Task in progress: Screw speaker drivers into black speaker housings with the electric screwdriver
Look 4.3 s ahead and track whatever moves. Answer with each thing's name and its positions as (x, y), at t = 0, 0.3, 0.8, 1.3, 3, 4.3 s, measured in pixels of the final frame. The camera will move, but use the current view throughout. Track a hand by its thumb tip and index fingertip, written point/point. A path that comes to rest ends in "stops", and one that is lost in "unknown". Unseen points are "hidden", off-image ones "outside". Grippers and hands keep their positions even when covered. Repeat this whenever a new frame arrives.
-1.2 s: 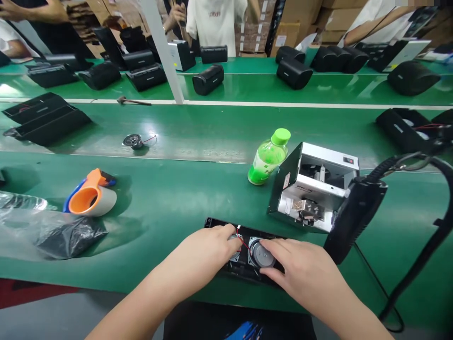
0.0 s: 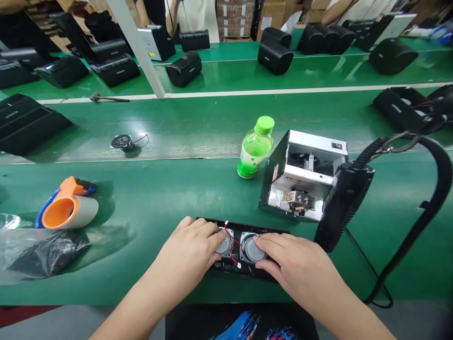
black speaker housing: (241, 249) (241, 249) (245, 254) (243, 256) (244, 257) (246, 259)
silver speaker driver: (253, 247) (253, 248) (262, 256) stops
black electric screwdriver: (343, 206) (343, 206) (344, 207) (403, 225) hidden (388, 244)
left hand: (215, 251)/(223, 239) (216, 253)/(225, 238) (205, 274)/(220, 226) (254, 265)/(268, 248) (258, 270)/(258, 251) (260, 271)/(258, 251)
right hand: (263, 259)/(255, 245) (261, 260)/(255, 245) (327, 220)/(369, 189) (378, 217)/(388, 195) unknown

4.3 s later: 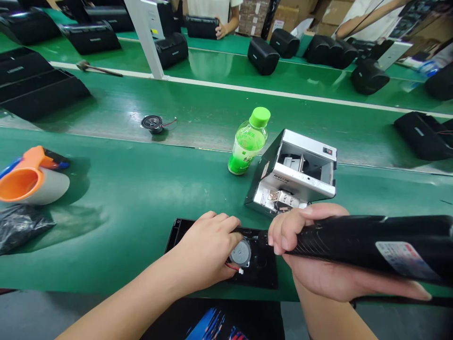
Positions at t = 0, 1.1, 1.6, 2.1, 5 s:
black electric screwdriver: (365, 244) hidden (417, 171) (373, 313) (292, 263)
left hand: (236, 267)/(236, 247) (237, 267)/(237, 246) (237, 267)/(237, 246) (239, 266)/(237, 246) (233, 287)/(237, 275)

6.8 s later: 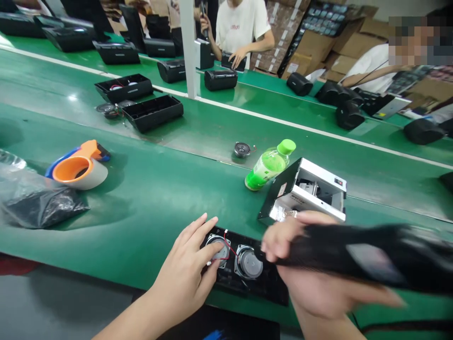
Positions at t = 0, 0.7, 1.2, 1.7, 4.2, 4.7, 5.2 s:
black speaker housing: (239, 263) (240, 264) (238, 261) (237, 261) (249, 274) stops
black electric screwdriver: (361, 255) (407, 230) hidden hidden (350, 257) (328, 249) (310, 243)
left hand: (211, 256)/(224, 248) (211, 256)/(224, 248) (210, 259)/(224, 250) (211, 261)/(224, 248) (216, 270)/(228, 253) (218, 273)/(227, 257) (220, 273)/(227, 256)
right hand: (451, 330)/(309, 226) outside/(374, 194) unknown

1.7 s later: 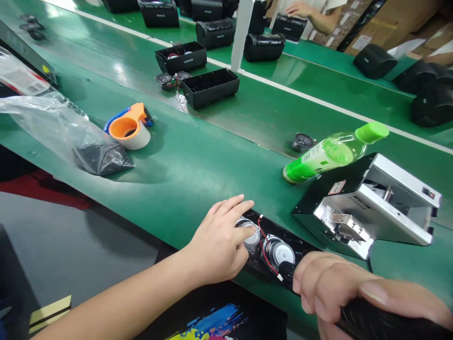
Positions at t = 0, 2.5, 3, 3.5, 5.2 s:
black speaker housing: (269, 248) (277, 264) stops
black electric screwdriver: hidden outside outside (426, 258) outside
left hand: (240, 241)/(255, 232) (242, 250)/(257, 238) (244, 253)/(256, 242) (246, 254)/(254, 241) (240, 249)/(254, 238)

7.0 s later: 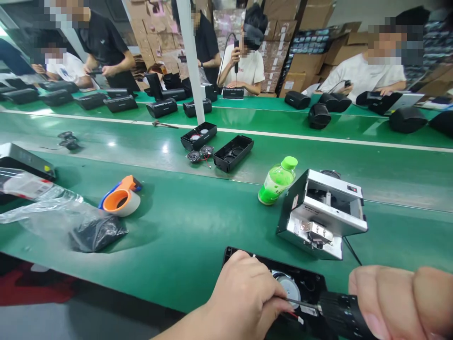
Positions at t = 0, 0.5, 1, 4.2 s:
black speaker housing: (276, 293) (276, 291) (273, 295) (286, 297)
black electric screwdriver: hidden hidden (371, 338) (297, 251)
left hand: (298, 308)/(283, 304) (287, 301)/(270, 296) (283, 334)/(271, 283) (264, 334)/(247, 240)

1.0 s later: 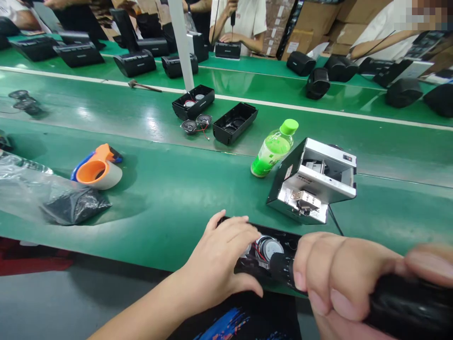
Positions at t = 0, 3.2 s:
black speaker housing: (260, 255) (271, 256)
black electric screwdriver: (368, 291) (297, 211)
left hand: (268, 285)/(259, 245) (250, 285)/(238, 209)
right hand: outside/(425, 280) (337, 206)/(287, 192)

